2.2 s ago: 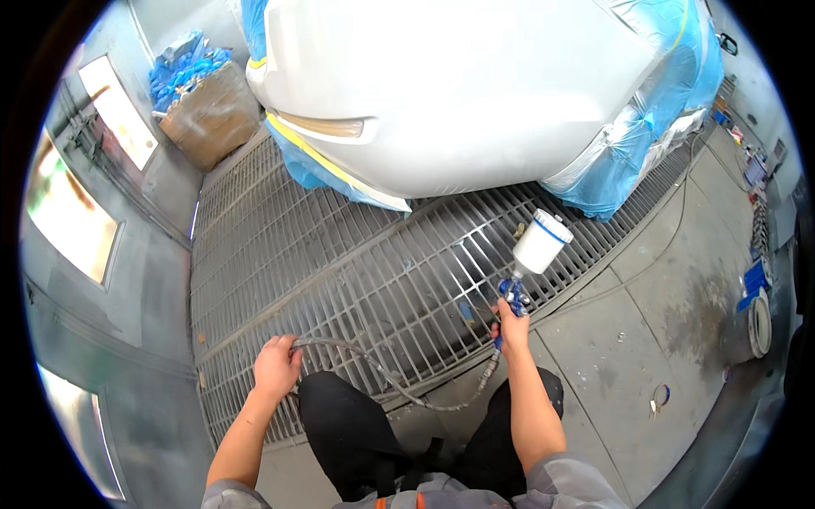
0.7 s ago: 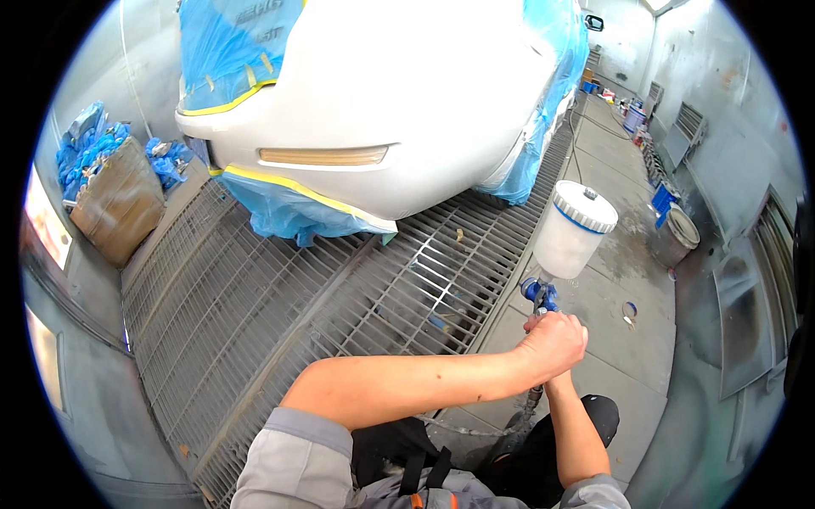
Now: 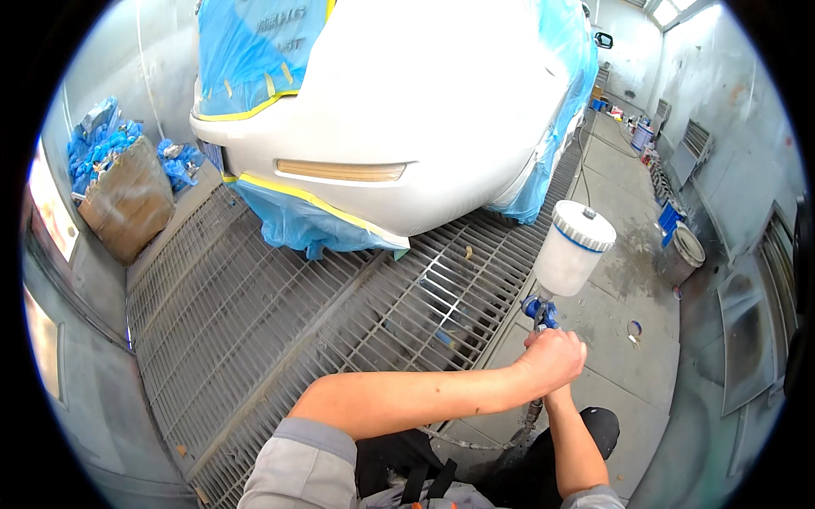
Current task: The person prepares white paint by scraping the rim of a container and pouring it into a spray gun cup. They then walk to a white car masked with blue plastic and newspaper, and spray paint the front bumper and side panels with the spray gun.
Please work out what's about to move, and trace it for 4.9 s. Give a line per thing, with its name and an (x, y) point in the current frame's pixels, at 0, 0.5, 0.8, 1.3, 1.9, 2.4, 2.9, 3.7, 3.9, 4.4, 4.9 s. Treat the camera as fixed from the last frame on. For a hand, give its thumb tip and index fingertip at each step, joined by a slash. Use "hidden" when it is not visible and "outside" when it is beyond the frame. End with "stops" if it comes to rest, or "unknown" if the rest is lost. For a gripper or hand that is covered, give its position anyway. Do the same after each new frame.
blue spray gun with white cup: (549, 293) (548, 292) (628, 234) (633, 42) outside outside outside outside outside outside (563, 8)
gray air hose: (478, 445) (475, 446) (489, 413) (515, 355) (575, 324) (595, 301) (608, 286) (623, 302) (616, 287) (617, 302) (620, 317)
left hand: (560, 355)/(560, 350) (559, 361)/(561, 352) (434, 419)/(439, 394) (379, 379)/(373, 373) (444, 385)/(444, 367) (451, 389)/(452, 369) (455, 385)/(458, 365) (454, 411)/(460, 391) (456, 401)/(464, 381) (456, 404)/(464, 386) (459, 413)/(466, 396)
right hand: (533, 343)/(535, 347) (532, 344)/(535, 338) (599, 266)/(595, 262) (623, 77)/(612, 78) outside outside outside outside outside/(610, 10) (590, 11)/(605, 37) (576, 29)/(567, 40)

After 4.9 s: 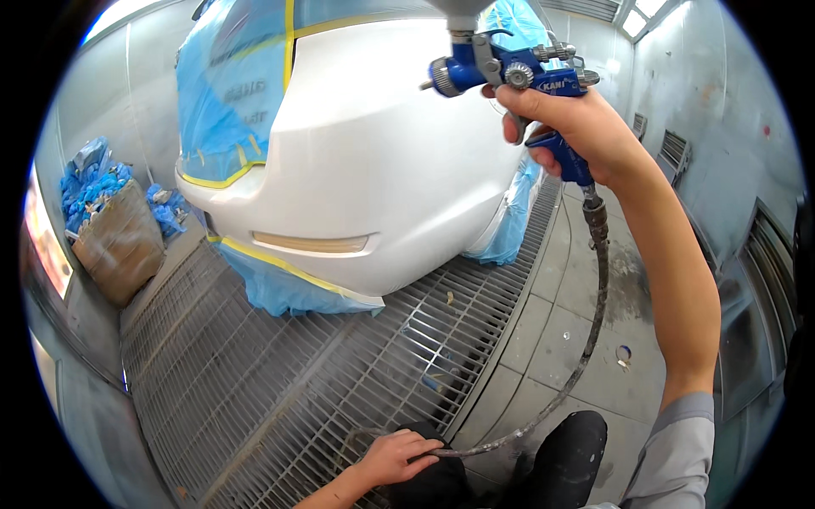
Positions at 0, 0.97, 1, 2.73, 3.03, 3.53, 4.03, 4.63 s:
blue spray gun with white cup: (497, 66) (574, 76) (571, 74) (564, 92) (581, 105) (595, 127) (585, 136) (573, 141)
gray air hose: (576, 374) (606, 292) (608, 292) (606, 328) (614, 307) (604, 291) (588, 316) (579, 386)
left hand: (438, 459)/(444, 443) (465, 420)/(459, 411) (465, 420)/(460, 412) (478, 426)/(472, 419) (502, 402)/(495, 395) (508, 382)/(502, 377) (482, 408)/(477, 401) (451, 459)/(447, 451)
right hand: (508, 91)/(505, 99) (580, 93)/(564, 96) (579, 90)/(561, 92) (567, 107)/(554, 111) (582, 118)/(573, 122) (592, 138)/(592, 144) (583, 154)/(585, 167) (573, 170)/(575, 186)

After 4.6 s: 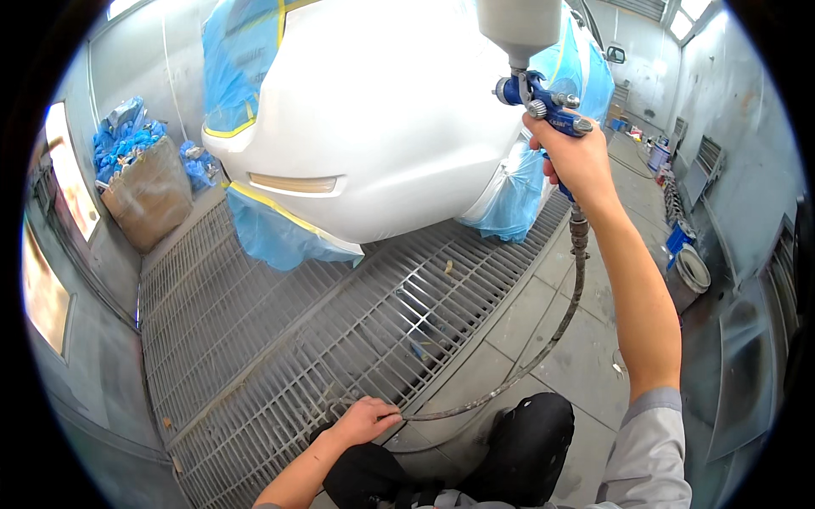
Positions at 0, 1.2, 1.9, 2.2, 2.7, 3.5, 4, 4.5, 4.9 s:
blue spray gun with white cup: (528, 89) (545, 118) (584, 135) (565, 139) (529, 140) (407, 181) (517, 161) (572, 149) (551, 165)
gray air hose: (528, 368) (539, 333) (552, 289) (545, 314) (518, 363) (465, 397) (516, 350) (542, 305) (531, 322)
left hand: (398, 422)/(398, 414) (427, 404)/(422, 396) (449, 372)/(441, 365) (434, 390)/(427, 383) (402, 426)/(397, 417) (377, 446)/(371, 437) (417, 415)/(408, 408) (453, 381)/(442, 377) (438, 390)/(428, 385)
right hand: (527, 118)/(536, 138) (542, 142)/(542, 150) (578, 150)/(578, 163) (559, 162)/(562, 178) (523, 175)/(529, 194) (410, 223)/(418, 236) (511, 189)/(512, 200) (564, 166)/(563, 175) (547, 190)/(548, 202)

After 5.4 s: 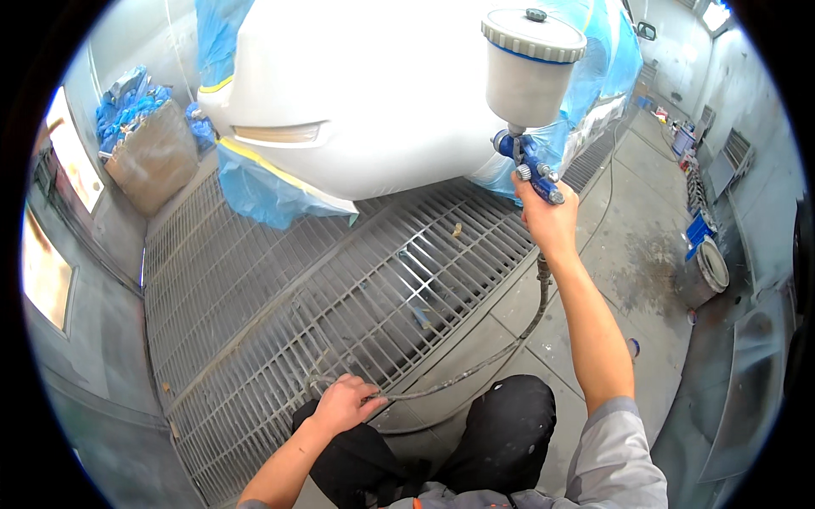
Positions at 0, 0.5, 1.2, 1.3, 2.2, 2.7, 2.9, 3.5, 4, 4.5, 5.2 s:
blue spray gun with white cup: (521, 135) (403, 163) (488, 161) (513, 154) (523, 176) (442, 208) (401, 215) (493, 200) (548, 182) (473, 226) (429, 243)
gray air hose: (497, 356) (437, 383) (463, 350) (481, 339) (471, 340) (424, 359) (402, 368) (442, 348) (468, 327) (423, 363) (385, 359)
left hand: (383, 405)/(376, 395) (350, 423)/(343, 414) (383, 412)/(374, 405) (397, 403)/(388, 396) (406, 395)/(397, 391) (389, 414)/(380, 409) (382, 415)/(373, 410) (402, 404)/(392, 401) (419, 392)/(409, 388) (399, 404)/(390, 399) (382, 410)/(373, 406)
right hand: (517, 178)/(522, 187) (404, 209)/(414, 192) (477, 198)/(479, 209) (504, 191)/(502, 199) (510, 208)/(513, 214) (429, 243)/(437, 226) (392, 251)/(400, 235) (475, 229)/(477, 230) (529, 204)/(527, 213) (456, 251)/(461, 247) (412, 268)/(415, 265)

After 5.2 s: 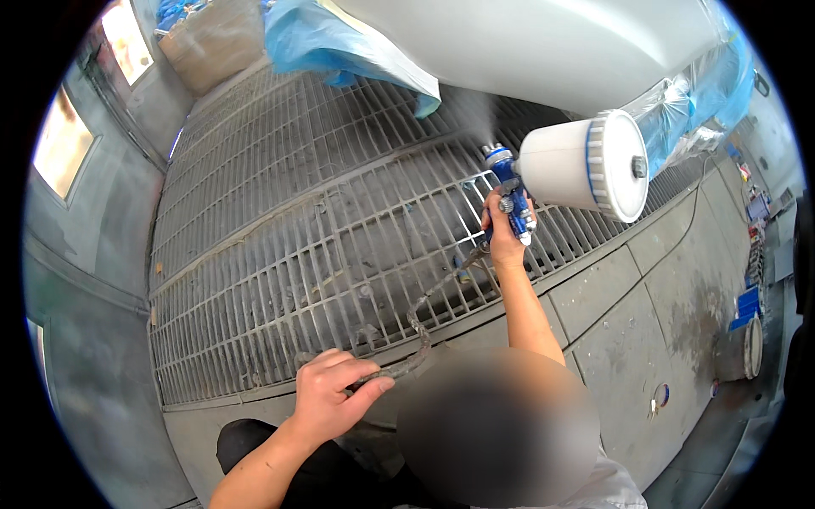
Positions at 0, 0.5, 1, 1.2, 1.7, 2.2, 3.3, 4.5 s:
blue spray gun with white cup: (525, 174) (604, 175) (644, 224) (666, 257) hidden hidden hidden (774, 123)
gray air hose: (415, 313) (471, 292) (475, 271) (475, 300) (554, 411) hidden hidden (763, 171)
left hand: (386, 385)/(375, 375) (427, 365)/(415, 353) (395, 332)/(383, 321) (362, 324)/(352, 311) (261, 379)/(260, 369) outside/(224, 484) (750, 362)/(737, 360) (737, 206)/(735, 202)
right hand: (491, 199)/(496, 197) (572, 190)/(572, 192) (614, 225)/(609, 220) (630, 253)/(636, 243) unknown

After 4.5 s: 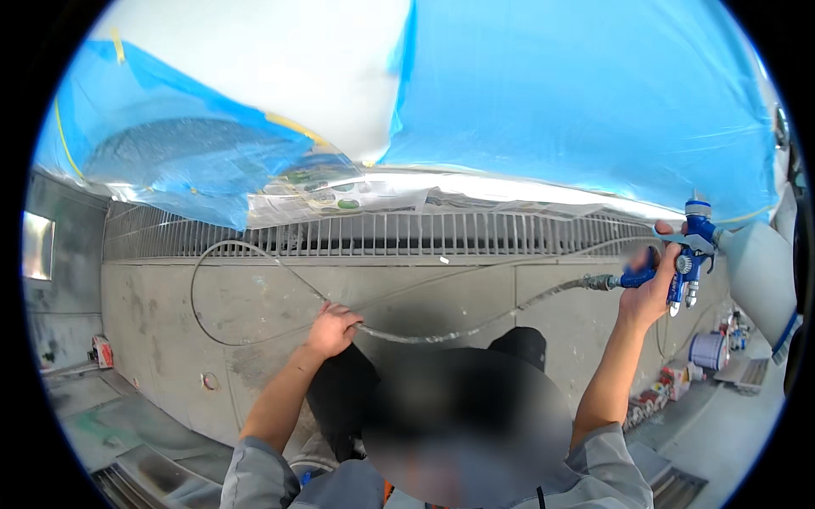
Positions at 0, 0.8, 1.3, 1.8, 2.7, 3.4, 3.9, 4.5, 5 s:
blue spray gun with white cup: (708, 252) (591, 272) (613, 267) (595, 243) (576, 236) (449, 214) (376, 205) (497, 221) (585, 235)
gray air hose: (452, 336) (426, 338) (455, 336) (456, 338) (419, 344) (371, 358) (369, 354) (418, 350) (459, 340)
left hand: (354, 328)/(361, 321) (380, 330)/(383, 322) (418, 338)/(412, 330) (418, 339)/(415, 332) (402, 350)/(400, 341) (361, 361)/(356, 355) (360, 359)/(353, 355) (393, 351)/(386, 347) (426, 344)/(423, 336)
right hand: (678, 247)/(687, 225) (570, 283)/(566, 283) (595, 273)/(592, 275) (578, 253)/(573, 256) (556, 250)/(559, 249) (433, 238)/(446, 223) (372, 231)/(380, 214) (481, 239)/(484, 242) (565, 247)/(561, 251)

